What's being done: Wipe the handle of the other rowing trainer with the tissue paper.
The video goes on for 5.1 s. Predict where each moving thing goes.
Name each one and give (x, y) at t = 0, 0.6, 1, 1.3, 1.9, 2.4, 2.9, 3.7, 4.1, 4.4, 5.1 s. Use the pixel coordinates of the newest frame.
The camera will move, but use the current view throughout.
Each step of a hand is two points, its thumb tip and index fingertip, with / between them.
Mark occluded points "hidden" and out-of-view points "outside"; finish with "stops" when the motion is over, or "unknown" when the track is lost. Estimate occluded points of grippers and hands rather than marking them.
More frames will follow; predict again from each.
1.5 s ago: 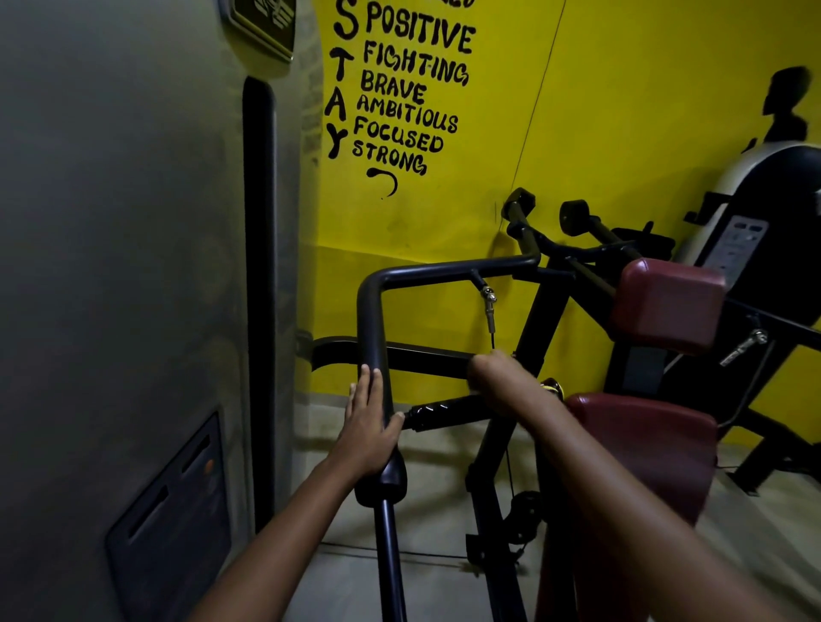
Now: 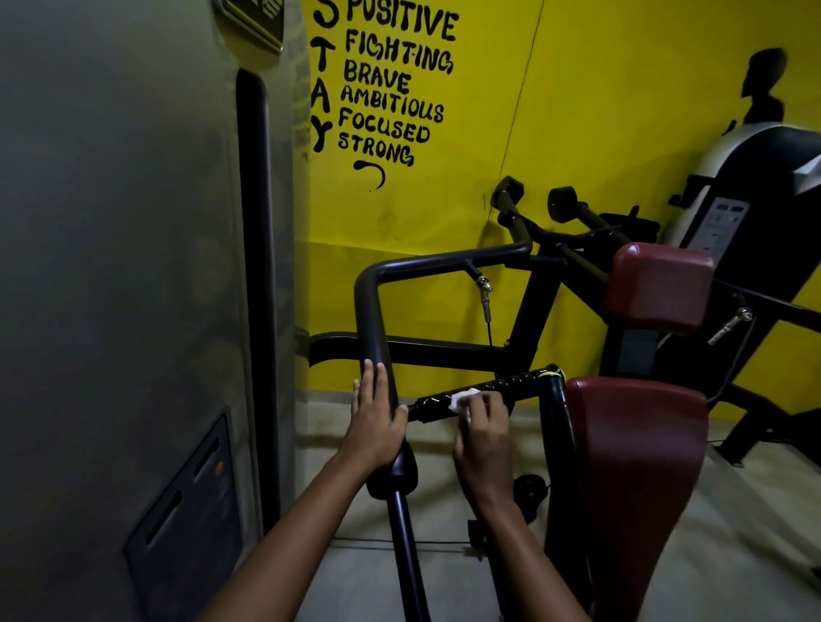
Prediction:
white tissue paper: (463, 400) (508, 396) (521, 396) (535, 387) (447, 417) (430, 405) (442, 391) (461, 376) (471, 369) (478, 364) (546, 397)
left hand: (403, 401)/(378, 360) (404, 401)/(379, 361) (403, 401)/(377, 361) (405, 402)/(379, 360) (404, 402)/(378, 361) (404, 401)/(379, 361) (401, 401)/(378, 361) (402, 401)/(379, 360) (401, 401)/(380, 360) (403, 407)/(381, 366) (412, 444)/(385, 406)
right hand: (469, 425)/(459, 407) (483, 425)/(502, 397) (471, 424)/(512, 394) (504, 412)/(545, 387) (440, 429)/(433, 426) (428, 422)/(432, 427) (459, 395)/(448, 390) (444, 376)/(454, 383) (481, 375)/(478, 376) (489, 363)/(474, 356) (561, 429)/(539, 407)

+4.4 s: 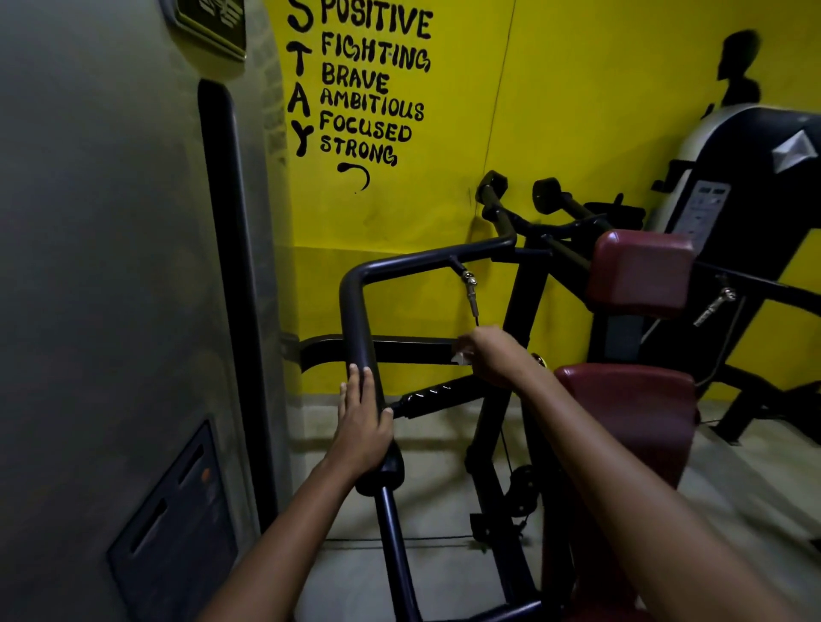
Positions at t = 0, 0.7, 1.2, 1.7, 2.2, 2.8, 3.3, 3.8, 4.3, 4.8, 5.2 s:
white tissue paper: (460, 358) (525, 386) (537, 382) (533, 390) (535, 414) (542, 435) (536, 376) (537, 391) (550, 406) (552, 416) (558, 436)
left hand: (389, 404)/(366, 365) (397, 440)/(370, 404) (400, 462)/(383, 415) (401, 459)/(386, 418) (401, 461)/(385, 419) (396, 448)/(384, 413) (394, 442)/(376, 403) stops
right hand: (472, 356)/(457, 350) (541, 417)/(519, 396) (549, 419)/(531, 377) (549, 429)/(528, 388) (559, 461)/(531, 418) (558, 481)/(534, 435) (545, 412)/(529, 377) (543, 419)/(536, 387) (558, 421)/(555, 392) (563, 442)/(558, 408) (567, 442)/(558, 417)

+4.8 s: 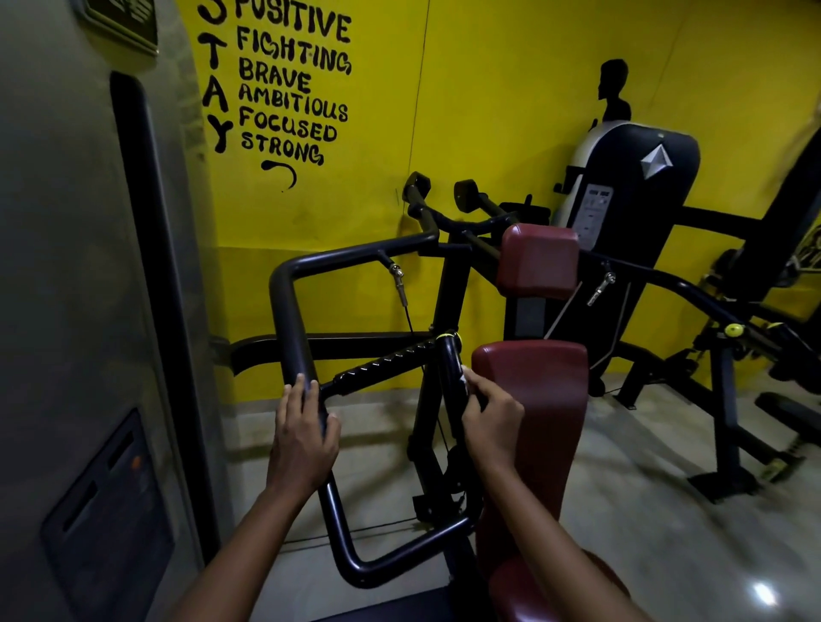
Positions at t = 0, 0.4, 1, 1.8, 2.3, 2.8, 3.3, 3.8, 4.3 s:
white tissue paper: (463, 376) (469, 392) (444, 331) hidden hidden hidden (413, 339) (441, 333) (463, 362)
left hand: (333, 415)/(313, 384) (332, 415)/(313, 383) (332, 413)/(313, 383) (331, 413)/(313, 382) (331, 413)/(313, 381) (331, 414)/(314, 382) (329, 397)/(315, 375) (367, 376)/(358, 344) (373, 396)/(361, 359)
right hand: (473, 396)/(468, 369) (477, 397)/(469, 377) (438, 378)/(431, 354) (427, 389)/(440, 395) (428, 439)/(443, 431) (421, 375)/(421, 370) (411, 340)/(411, 326) (439, 336)/(446, 325) (461, 362)/(470, 359)

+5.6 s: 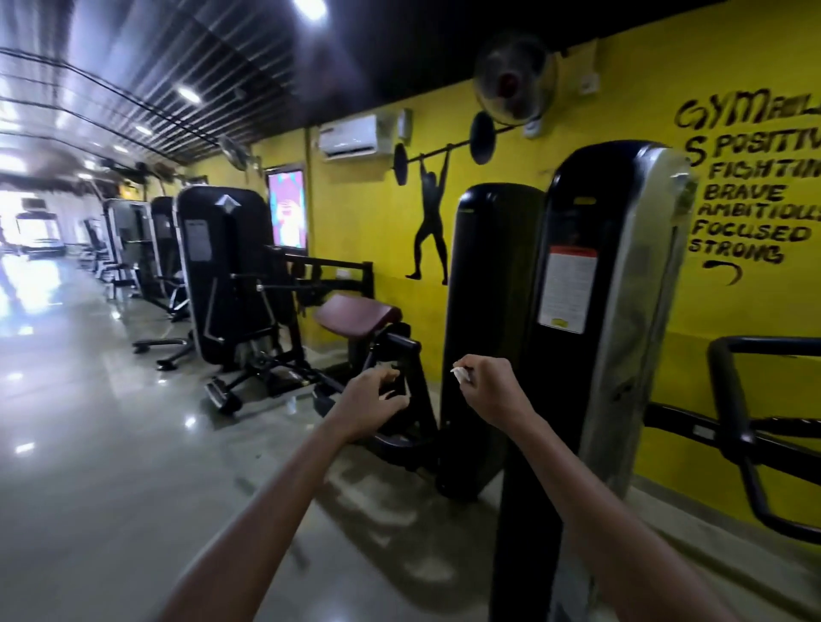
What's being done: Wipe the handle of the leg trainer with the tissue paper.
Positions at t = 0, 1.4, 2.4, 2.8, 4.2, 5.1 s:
white tissue paper: (459, 375) (266, 297) (266, 281) (280, 286) (300, 309) (297, 355)
left hand: (399, 397)/(390, 370) (235, 309)/(232, 299) (239, 287)/(241, 281) (255, 289)/(260, 285) (300, 305)/(310, 304) (320, 350)/(331, 351)
right hand: (460, 375)/(455, 377) (265, 296)/(267, 298) (265, 280)/(265, 281) (279, 285)/(280, 287) (300, 308)/(301, 311) (299, 351)/(300, 359)

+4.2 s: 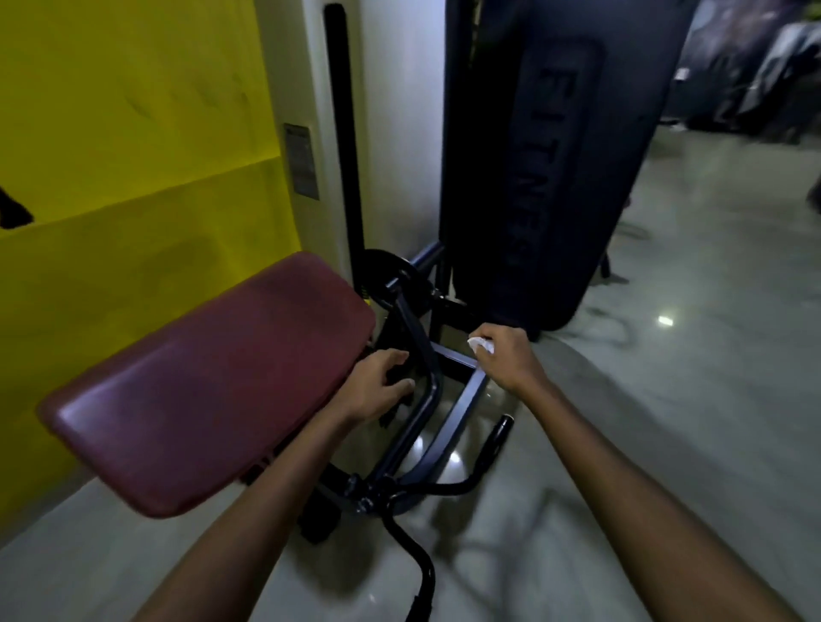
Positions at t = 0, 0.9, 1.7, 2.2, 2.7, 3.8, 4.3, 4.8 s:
white tissue paper: (480, 345) (504, 414) (506, 417) (503, 422) (499, 428) hidden hidden (499, 427)
left hand: (412, 379)/(407, 350) (432, 402)/(433, 376) (423, 434)/(422, 410) (423, 428)/(420, 406) (423, 426)/(420, 406) (416, 436)/(416, 412) stops
right hand: (479, 343)/(474, 347) (500, 405)/(501, 413) (504, 421)/(515, 413) (501, 430)/(505, 416) (502, 441)/(504, 425) (488, 469)/(486, 445) (487, 466)/(485, 446) (503, 444)/(500, 425)

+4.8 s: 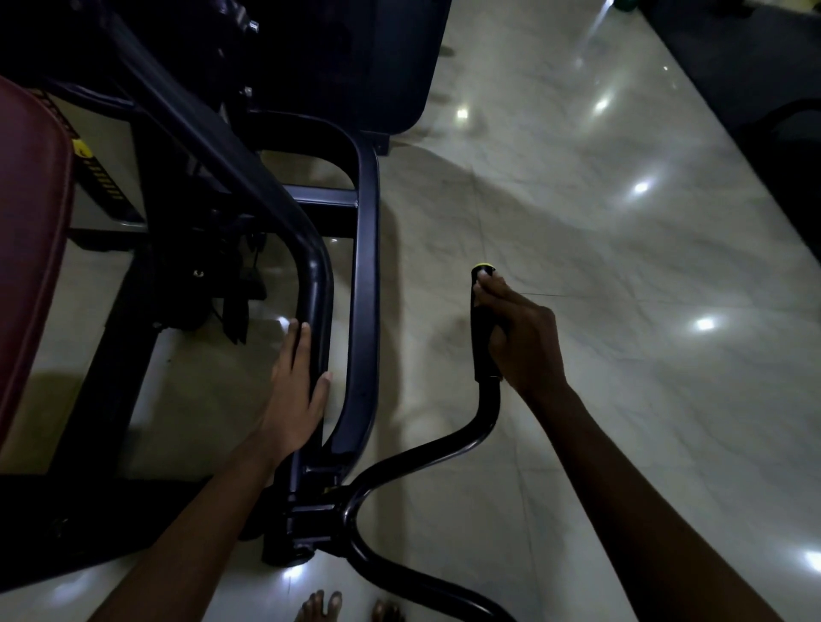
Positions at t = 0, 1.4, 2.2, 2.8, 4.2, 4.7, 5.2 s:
white tissue paper: (478, 292) (489, 290) (495, 338) (498, 326) hidden hidden hidden
left hand: (330, 367)/(304, 323) (332, 349)/(311, 306) (328, 378)/(310, 332) (329, 387)/(307, 337) (328, 366)/(301, 317) (324, 375)/(298, 330) (325, 383)/(306, 346)
right hand: (499, 318)/(479, 286) (494, 303)/(498, 281) (497, 351)/(505, 327) (503, 332)/(506, 314) (489, 325)/(465, 313) (496, 337)/(472, 334) (493, 379)/(482, 394)

